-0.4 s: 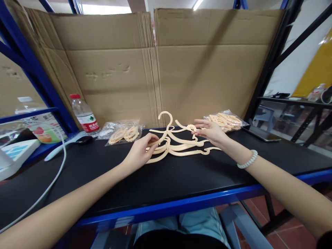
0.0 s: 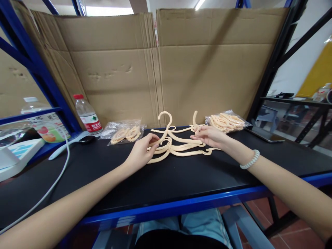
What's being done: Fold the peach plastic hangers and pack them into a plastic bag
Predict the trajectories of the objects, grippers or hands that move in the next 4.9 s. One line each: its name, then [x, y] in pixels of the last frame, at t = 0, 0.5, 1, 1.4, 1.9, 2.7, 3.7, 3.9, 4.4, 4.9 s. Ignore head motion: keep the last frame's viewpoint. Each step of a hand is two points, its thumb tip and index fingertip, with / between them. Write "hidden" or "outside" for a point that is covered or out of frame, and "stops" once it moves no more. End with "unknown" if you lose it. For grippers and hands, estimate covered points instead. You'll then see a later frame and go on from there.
peach plastic hanger: [168, 132] [164, 132] [164, 132] [165, 133] [165, 131] [173, 148] [169, 145] stops
bunch of peach plastic hangers: [169, 148] [169, 148] [169, 148] [169, 148] [169, 148] [169, 148] [168, 141] stops
peach hanger end piece: [195, 123] [202, 127] [201, 131] [201, 132] [202, 126] [214, 148] [205, 144] stops
left hand: [158, 144]/[159, 142] [155, 144]/[156, 142] [155, 145]/[156, 142] [155, 145]/[157, 142] [155, 144]/[157, 142] [158, 157]/[156, 157] [157, 152]/[154, 153] [157, 151]/[157, 148] [161, 150]/[160, 142] [160, 150]/[160, 143]
right hand: [195, 135]/[197, 131] [195, 133]/[198, 133] [194, 136]/[197, 137] [194, 137]/[198, 137] [193, 136]/[199, 133] [218, 144]/[216, 142] [207, 144]/[210, 144] [204, 139]/[202, 138] [194, 146]/[191, 137] [194, 147]/[191, 137]

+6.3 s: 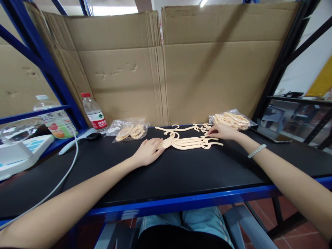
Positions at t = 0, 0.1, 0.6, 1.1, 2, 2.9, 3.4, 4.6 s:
peach plastic hanger: [174, 129] [174, 129] [174, 129] [174, 129] [174, 129] [174, 129] [176, 129] [174, 116]
right hand: [209, 135]/[207, 137] [209, 135]/[206, 136] [207, 135]/[206, 137] [208, 141]/[206, 140] [211, 139]/[211, 139] [208, 138]/[209, 138] [203, 125]/[202, 127] [214, 123]/[211, 125]

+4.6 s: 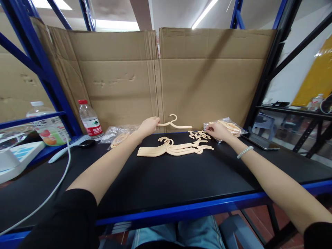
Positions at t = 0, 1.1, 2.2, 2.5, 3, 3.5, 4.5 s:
peach plastic hanger: [170, 124] [165, 132] [166, 141] [165, 141] [165, 142] stops
peach hanger end piece: [206, 131] [199, 134] [198, 129] [201, 134] [198, 144] stops
left hand: [157, 125]/[158, 125] [153, 145]/[155, 143] [153, 156]/[156, 155] [153, 155]/[155, 154] [153, 155]/[155, 154] stops
right hand: [208, 131]/[206, 133] [202, 136]/[198, 137] [195, 139]/[200, 134] [193, 142]/[194, 140] [193, 146]/[196, 145] [193, 147]/[196, 146] [191, 148]/[194, 147]

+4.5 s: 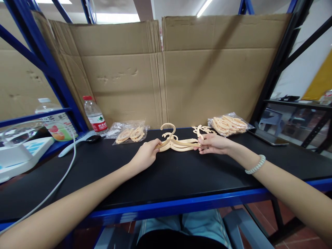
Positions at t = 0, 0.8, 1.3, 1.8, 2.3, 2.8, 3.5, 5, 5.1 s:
peach plastic hanger: [171, 147] [171, 147] [171, 147] [171, 147] [171, 147] [172, 147] [173, 142] [174, 140] [175, 140]
peach plastic hanger: [171, 138] [168, 134] [165, 132] [173, 148] [172, 148] [172, 150] [174, 145] [174, 142] [175, 142]
bunch of peach plastic hangers: [172, 143] [172, 143] [172, 143] [172, 143] [172, 143] [172, 143] [174, 139] [175, 136] [176, 136]
peach hanger end piece: [202, 139] [203, 127] [208, 133] [211, 148] [211, 147] [212, 146] [214, 144] [214, 142] [214, 141]
left hand: [157, 150]/[162, 148] [157, 149]/[162, 149] [155, 147]/[158, 144] [159, 156]/[159, 158] [159, 155]/[157, 156] [173, 163]/[172, 147] [171, 153]/[170, 141] [165, 146]/[162, 138] [166, 146]/[163, 138]
right hand: [196, 143]/[199, 142] [196, 135]/[200, 136] [207, 134]/[207, 133] [211, 146]/[210, 146] [210, 147]/[212, 146] [190, 146]/[187, 139] [186, 147]/[187, 138] stops

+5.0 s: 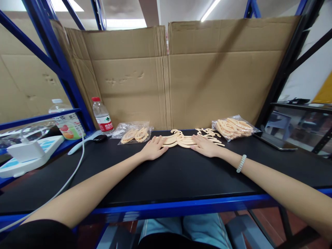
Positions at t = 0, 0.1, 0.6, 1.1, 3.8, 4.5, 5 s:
peach hanger end piece: hidden hidden hidden hidden hidden [195, 127] [164, 138]
left hand: [168, 147]/[166, 139] [169, 147]/[167, 139] [169, 146]/[166, 136] [164, 142]/[165, 135] [163, 133]/[163, 129] [169, 138]/[169, 134] [177, 147]/[172, 147]
right hand: [190, 146]/[191, 137] [190, 146]/[191, 137] [193, 147]/[193, 137] [202, 133]/[199, 128] unknown

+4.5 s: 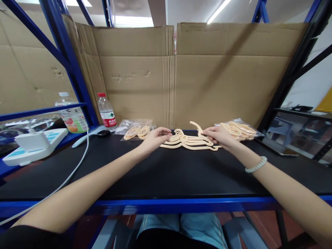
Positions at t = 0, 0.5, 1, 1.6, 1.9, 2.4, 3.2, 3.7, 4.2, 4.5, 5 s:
peach plastic hanger: [182, 145] [183, 145] [184, 145] [190, 141] [192, 139] [193, 137] [192, 137] [192, 138] [193, 136] [196, 134] [198, 134]
peach hanger end piece: [216, 147] [216, 147] [221, 148] hidden hidden hidden [224, 147] [224, 149] [227, 153] [230, 155] [232, 155]
peach hanger end piece: [198, 128] [168, 136] [151, 134] [151, 134] [153, 135] [156, 134] [155, 134] [150, 134] [148, 139] [149, 140] [151, 141]
left hand: [172, 137]/[172, 133] [180, 146]/[175, 145] [161, 141]/[161, 141] [164, 143]/[161, 143] [165, 144]/[160, 145] [164, 145]/[160, 146] [163, 146]/[158, 145] [162, 147]/[155, 144] [162, 145]/[157, 142] [162, 144]/[160, 142] [167, 148]/[161, 150]
right hand: [204, 132]/[203, 136] [179, 141]/[179, 143] [189, 149]/[193, 150] [192, 146]/[190, 140] [192, 138]/[192, 139] [194, 136]/[193, 134] [193, 137]/[192, 137] [192, 140]/[191, 139] [193, 136]/[194, 135] [194, 133]/[195, 133] [194, 133]/[198, 132]

